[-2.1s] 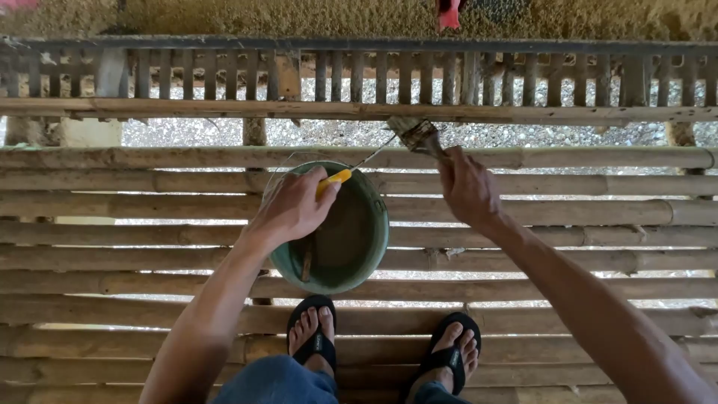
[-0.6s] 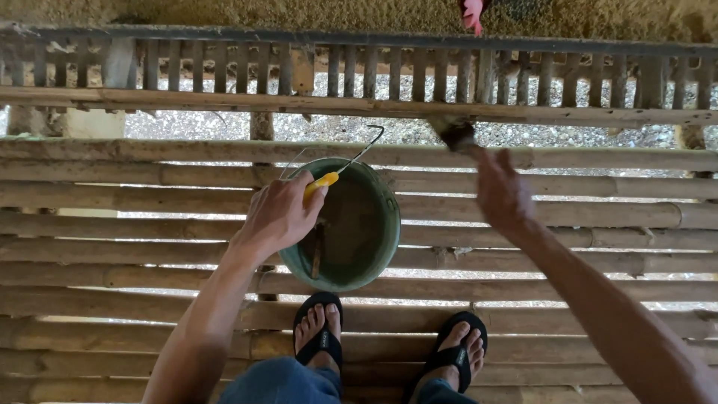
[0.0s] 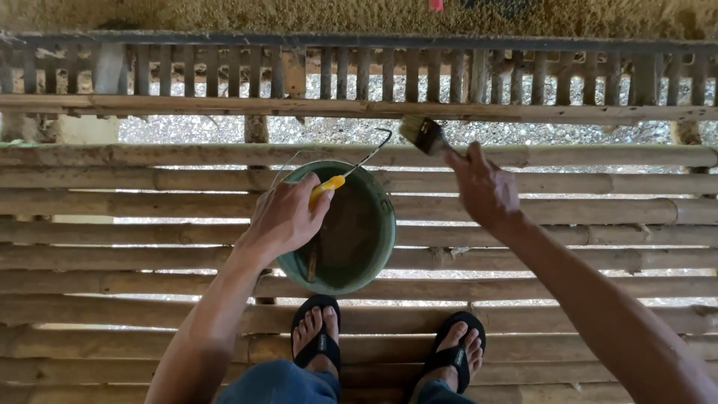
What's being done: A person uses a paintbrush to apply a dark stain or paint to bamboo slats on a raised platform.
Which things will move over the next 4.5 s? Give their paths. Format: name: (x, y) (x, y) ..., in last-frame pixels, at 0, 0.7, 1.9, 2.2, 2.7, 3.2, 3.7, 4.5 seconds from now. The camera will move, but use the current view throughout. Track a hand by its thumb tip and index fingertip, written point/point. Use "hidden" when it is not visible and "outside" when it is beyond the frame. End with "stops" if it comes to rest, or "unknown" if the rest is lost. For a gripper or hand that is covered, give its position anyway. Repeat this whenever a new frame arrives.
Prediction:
paintbrush with orange-tipped handle: (440, 146) (484, 142) (504, 177) (390, 210) (373, 217) (384, 230) (389, 233) (510, 217)
yellow-handled wire roller frame: (344, 177) (365, 178) (311, 208) (278, 241) (291, 241) (299, 234) (298, 236) (425, 241)
green plastic bucket: (333, 228) (333, 228) (333, 228) (333, 228) (333, 228) (335, 230) (335, 233) (460, 229)
left hand: (329, 196)/(320, 205) (350, 196)/(339, 205) (295, 227)/(298, 225) (260, 259)/(256, 265) (284, 252)/(270, 239) (292, 247)/(275, 215) (285, 240)/(273, 225) (418, 243)/(396, 225)
right hand: (459, 174)/(443, 155) (504, 171)/(484, 153) (528, 199)/(525, 189) (420, 226)/(414, 213) (381, 224)/(380, 215) (391, 233)/(398, 213) (391, 235)/(398, 213) (519, 216)/(525, 210)

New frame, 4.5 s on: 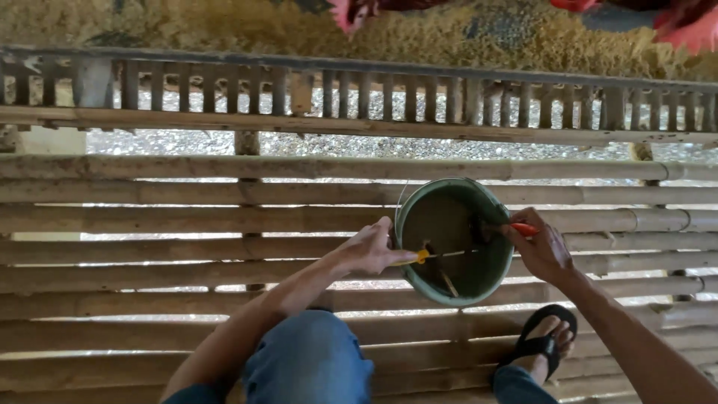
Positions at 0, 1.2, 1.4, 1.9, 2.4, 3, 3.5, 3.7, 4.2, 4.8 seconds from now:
paintbrush with orange-tipped handle: (497, 230) (522, 246) (533, 236) (525, 240) (503, 256) (544, 218) (578, 196) (541, 186) (590, 175) (610, 173)
yellow-handled wire roller frame: (424, 256) (462, 251) (462, 245) (462, 235) (432, 235) (444, 236) (491, 210) (490, 205) (524, 191) (518, 195)
left hand: (420, 258)/(394, 239) (459, 268)/(438, 270) (455, 262)/(437, 261) (451, 246)/(439, 253) (413, 241)/(409, 255) (429, 249)/(415, 245) (481, 229)/(455, 224) (481, 217)/(467, 208) (507, 202)/(499, 202) (503, 210)/(496, 203)
right hand: (506, 229)/(510, 223) (546, 264)/(532, 262) (554, 262)/(540, 258) (545, 270)/(538, 267) (535, 282)/(517, 277) (566, 247)/(554, 238) (583, 222)/(578, 219) (554, 214)/(548, 214) (588, 207)/(589, 209) (606, 203)/(613, 209)

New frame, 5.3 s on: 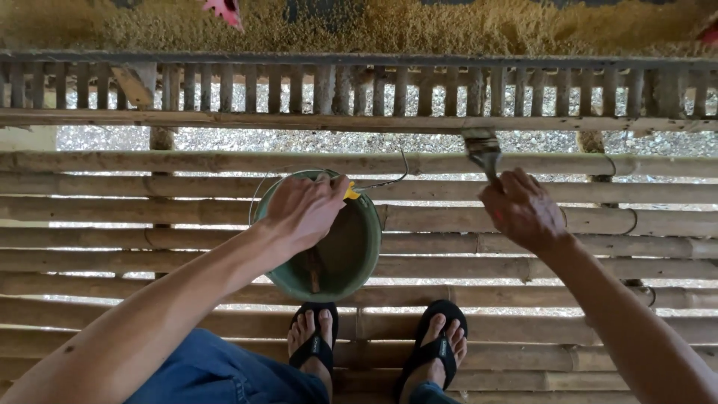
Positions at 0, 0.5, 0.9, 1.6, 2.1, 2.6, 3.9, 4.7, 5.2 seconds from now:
paintbrush with orange-tipped handle: (489, 166) (395, 163) (447, 165) (458, 164) (420, 171) (534, 161) (361, 154) (360, 152) (425, 168)
yellow-handled wire roller frame: (355, 192) (350, 196) (362, 201) (348, 197) (349, 198) (355, 197) (309, 189) (310, 196) (315, 198)
left hand: (335, 207)/(331, 196) (334, 211)/(327, 203) (347, 212)/(341, 203) (332, 210)/(325, 202) (332, 209)/(326, 203) (340, 207)/(333, 202) (291, 206)/(282, 197) (290, 211)/(287, 200) (297, 209)/(291, 203)
right hand: (487, 194)/(496, 202) (391, 186)/(401, 193) (437, 187)/(444, 197) (457, 186)/(453, 177) (429, 204)/(423, 202) (520, 194)/(511, 189) (364, 189)/(361, 186) (376, 188)/(368, 182) (430, 203)/(426, 200)

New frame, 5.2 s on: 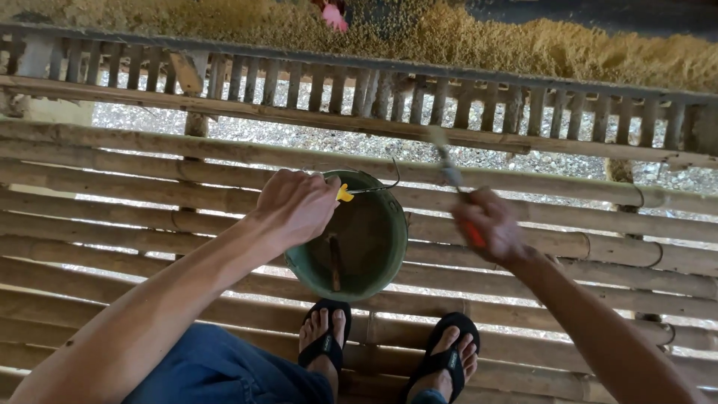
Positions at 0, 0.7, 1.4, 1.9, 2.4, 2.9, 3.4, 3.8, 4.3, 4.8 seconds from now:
paintbrush with orange-tipped handle: (453, 177) (464, 176) (432, 170) (399, 163) (487, 179) (527, 180) (541, 184) (545, 183) (492, 173) (491, 173)
yellow-handled wire roller frame: (347, 194) (357, 198) (363, 202) (365, 204) (371, 207) (372, 204) (376, 196) (377, 192) (372, 193) (366, 192)
left hand: (330, 203)/(322, 197) (339, 208)/(333, 198) (346, 208)/(342, 200) (348, 214)/(343, 203) (355, 214)/(352, 204) (356, 213)/(351, 203) (359, 206)/(356, 195) (359, 203)/(361, 188) (355, 206)/(352, 191) (351, 207)/(347, 191)
right hand: (455, 212)/(451, 209) (463, 207)/(471, 212) (445, 206)/(442, 211) (412, 199)/(407, 196) (490, 214)/(481, 197) (520, 213)/(515, 203) (535, 217)/(529, 204) (539, 205)/(535, 206) (496, 209)/(489, 196) (497, 206)/(491, 201)

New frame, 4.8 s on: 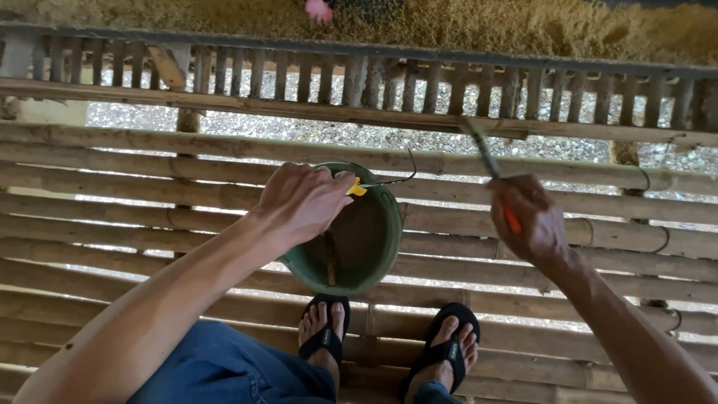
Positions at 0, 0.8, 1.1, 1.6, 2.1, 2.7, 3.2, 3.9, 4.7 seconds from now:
paintbrush with orange-tipped handle: (490, 164) (373, 223) (378, 222) (378, 234) (381, 166) (372, 155) (363, 156) (381, 163) (418, 163)
yellow-handled wire roller frame: (359, 187) (323, 223) (308, 219) (290, 205) (260, 174) (273, 174) (271, 178) (286, 172) (328, 176)
left hand: (343, 203)/(340, 187) (309, 220)/(310, 235) (288, 214)/(278, 236) (259, 213)/(253, 227) (230, 185)/(228, 212) (243, 176)/(245, 204) (238, 185)/(238, 206) (254, 183)/(255, 204) (304, 186)/(294, 203)
right hand: (497, 197)/(490, 193) (367, 233)/(371, 227) (377, 233)/(374, 236) (386, 252)/(386, 256) (395, 196)/(384, 187) (381, 185)/(379, 184) (372, 182)/(375, 185) (385, 191)/(388, 195) (428, 197)/(424, 192)

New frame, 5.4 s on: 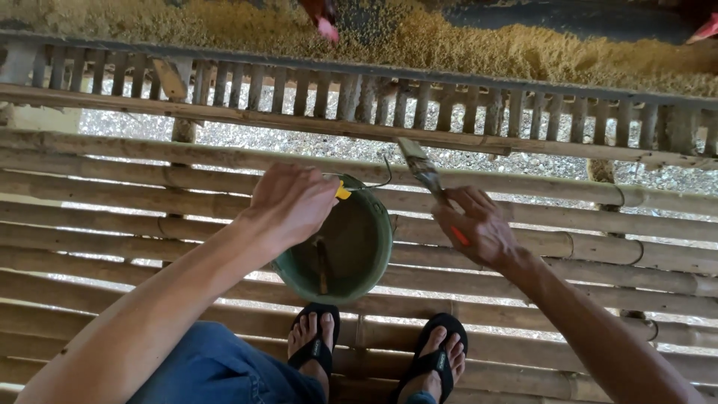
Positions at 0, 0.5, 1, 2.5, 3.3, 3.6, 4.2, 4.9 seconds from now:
paintbrush with orange-tipped handle: (430, 181) (538, 185) (508, 176) (394, 166) (391, 156) (410, 177) (504, 189) (524, 191)
yellow-handled wire roller frame: (344, 192) (356, 194) (352, 195) (302, 179) (293, 180) (309, 178) (340, 185) (356, 193)
left hand: (324, 197)/(312, 207) (336, 201)/(323, 206) (335, 200)/(322, 203) (271, 189)/(268, 210) (260, 188)/(262, 211) (282, 185)/(278, 202) (317, 190)/(313, 205) (326, 198)/(324, 214)
right hand: (445, 215)/(442, 215) (533, 217)/(528, 213) (513, 210)/(509, 200) (396, 204)/(399, 201) (401, 190)/(407, 196) (415, 213)/(424, 224) (495, 234)/(500, 236) (511, 232)/(518, 234)

